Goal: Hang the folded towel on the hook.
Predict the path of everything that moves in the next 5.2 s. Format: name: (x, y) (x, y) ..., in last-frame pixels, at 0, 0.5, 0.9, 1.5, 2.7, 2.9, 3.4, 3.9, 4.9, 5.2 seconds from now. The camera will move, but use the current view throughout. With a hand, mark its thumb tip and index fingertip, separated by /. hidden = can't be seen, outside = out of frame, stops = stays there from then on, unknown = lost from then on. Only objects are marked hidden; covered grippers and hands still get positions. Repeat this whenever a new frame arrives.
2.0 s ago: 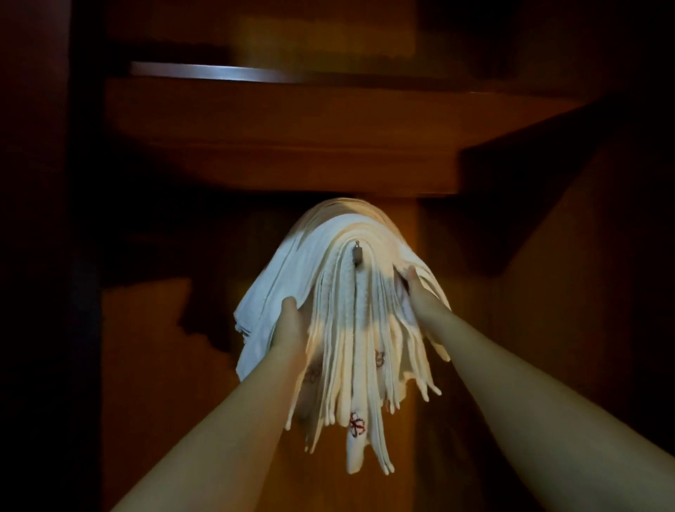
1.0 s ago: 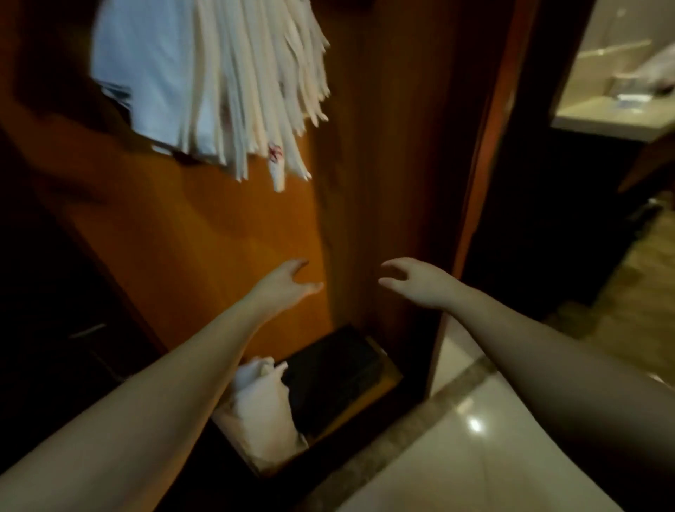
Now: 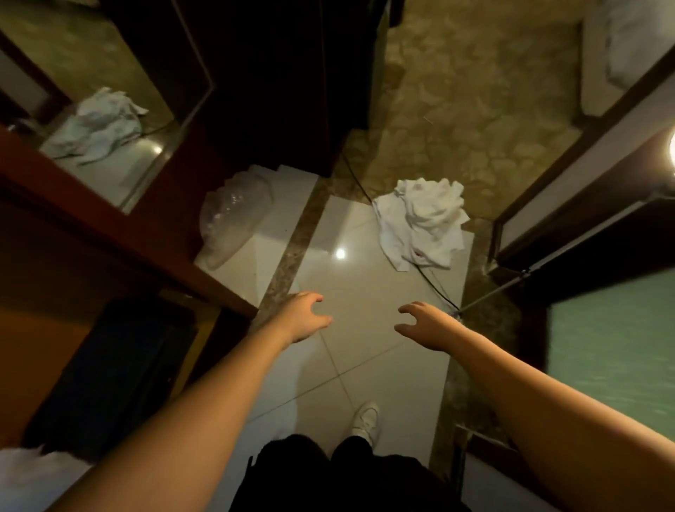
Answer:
white towel with red flower: (430, 206) (430, 206) (430, 206) (429, 206) (409, 186) (409, 176) (390, 134) (366, 175) (128, 455) outside
left hand: (329, 316)/(319, 295) (371, 232)/(367, 227) (378, 205)/(376, 205) (411, 208)/(407, 211) (413, 171)/(408, 172) (407, 131)/(401, 145) (387, 63)/(388, 58) (383, 66)/(389, 53) unknown
right hand: (394, 326)/(400, 308) (432, 270)/(438, 267) (429, 235)/(436, 239) (424, 213)/(432, 212) (415, 164)/(410, 173) (412, 139)/(409, 147) (394, 102)/(399, 96) (389, 72)/(398, 40) unknown

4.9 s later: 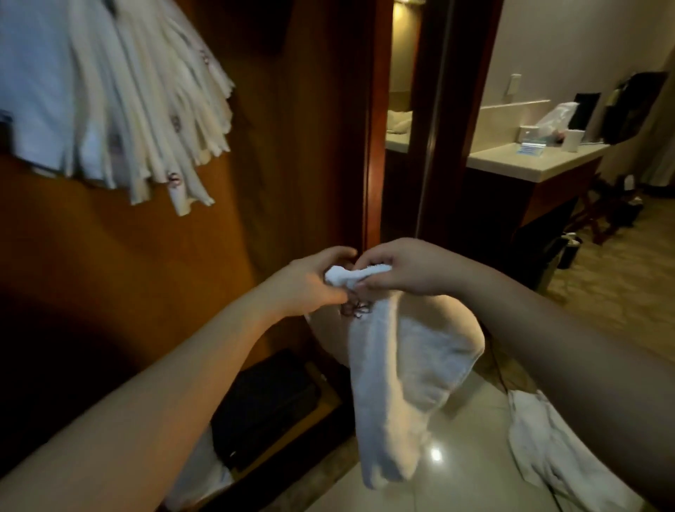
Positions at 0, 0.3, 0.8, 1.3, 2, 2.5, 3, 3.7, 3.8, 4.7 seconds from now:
white towel with red flower: (395, 364) (298, 403) (243, 388) (231, 365) (230, 391) (238, 394) (238, 384) (192, 396) (193, 394) (241, 388)
left hand: (352, 298)/(360, 256) (252, 320)/(254, 317) (105, 313)/(108, 283) (19, 228)/(13, 228) (75, 243)/(90, 246) (126, 262)/(157, 251) (114, 257)/(156, 246) (47, 262)/(91, 254) (45, 270)/(79, 270) (38, 270)/(59, 266)
right hand: (354, 282)/(347, 275) (298, 283)/(294, 280) (267, 257)/(275, 253) (333, 248)/(354, 248) (310, 281)/(304, 265) (180, 290)/(166, 278) (101, 253)/(127, 244) (220, 322)/(239, 322) (236, 305)/(262, 303) (284, 232)/(279, 224)

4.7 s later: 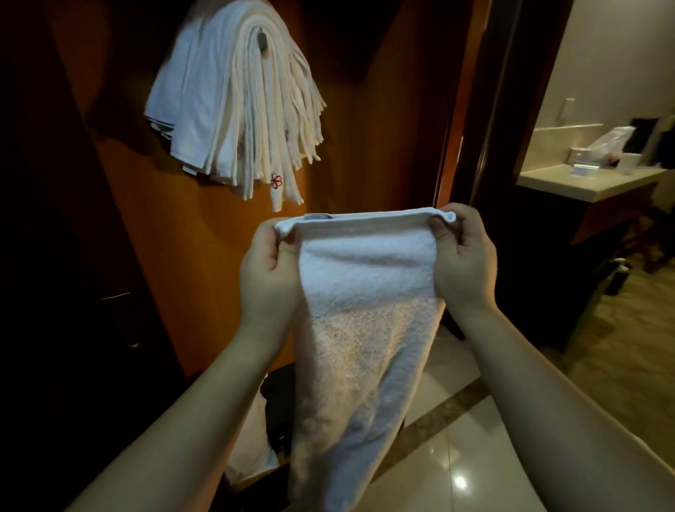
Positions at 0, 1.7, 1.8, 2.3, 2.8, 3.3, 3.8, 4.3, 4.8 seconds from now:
white towel with red flower: (359, 343) hidden hidden (375, 347) (389, 350) (372, 346) (352, 329) (356, 328) (366, 322)

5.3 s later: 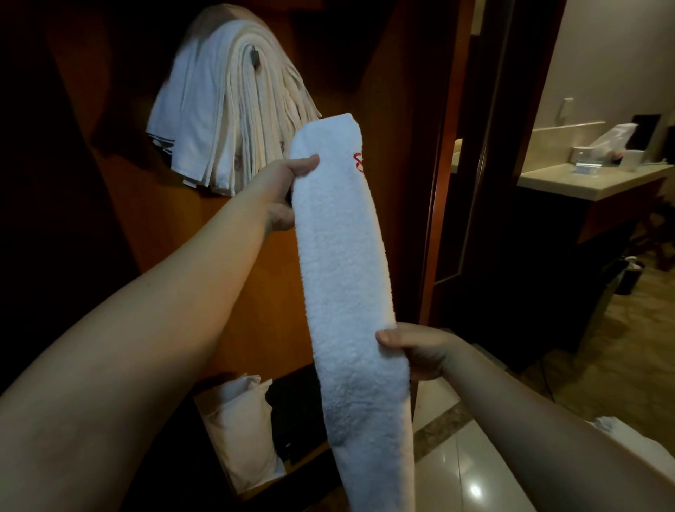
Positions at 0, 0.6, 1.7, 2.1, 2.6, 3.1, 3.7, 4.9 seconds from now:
white towel with red flower: (353, 322) (361, 334) (387, 215) (376, 224) (359, 235) (362, 247) (356, 255) hidden
left hand: (326, 167)/(324, 171) (322, 244)/(333, 261) (284, 317)/(287, 320) (246, 273)/(241, 261) (225, 277)/(216, 247) (241, 286)/(245, 284) (223, 304)/(234, 311) unknown
right hand: (376, 347)/(343, 349) (396, 225)/(352, 242) (439, 149)/(447, 175) (468, 159)/(465, 184) (469, 190)/(458, 202) (475, 199)/(464, 211) (473, 206)/(451, 207) unknown

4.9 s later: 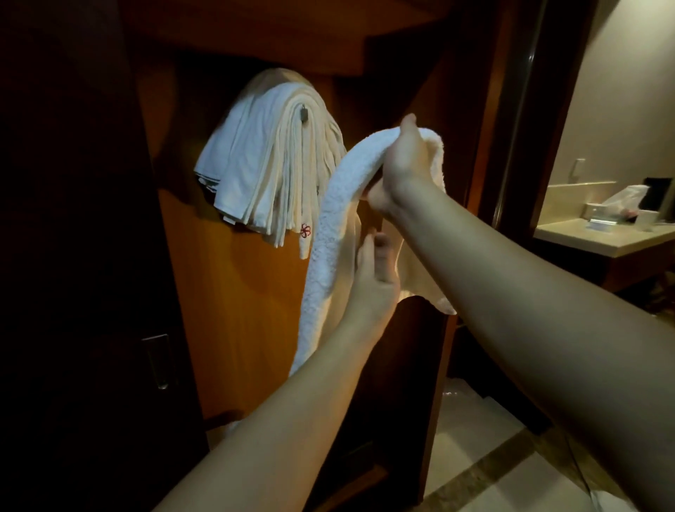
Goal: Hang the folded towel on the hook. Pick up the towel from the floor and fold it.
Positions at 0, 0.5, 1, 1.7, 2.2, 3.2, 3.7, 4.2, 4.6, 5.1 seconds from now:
white towel with red flower: hidden (334, 159) (306, 116) (305, 65) (300, 78) (294, 80) (302, 81) (302, 81) hidden hidden

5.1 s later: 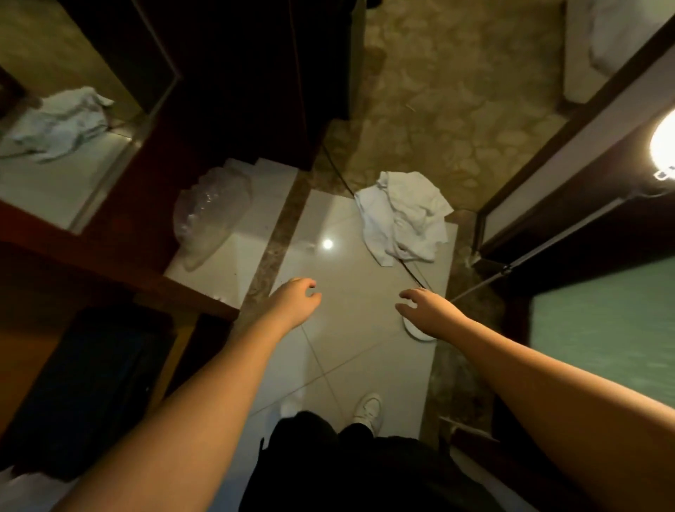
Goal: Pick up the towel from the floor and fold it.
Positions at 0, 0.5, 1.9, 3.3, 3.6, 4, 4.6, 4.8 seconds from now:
white towel with red flower: (413, 213) (413, 213) (410, 210) (413, 71) (406, 72) (384, 137) (220, 463) outside
left hand: (317, 293)/(311, 284) (360, 217)/(359, 218) (397, 233)/(394, 232) (397, 60)/(403, 59) (385, 17)/(389, 35) outside unknown
right hand: (395, 304)/(400, 295) (423, 250)/(429, 254) (425, 248)/(429, 254) (431, 34)/(421, 34) (440, 3)/(432, 4) outside/(361, 10) (11, 207)/(55, 284) unknown

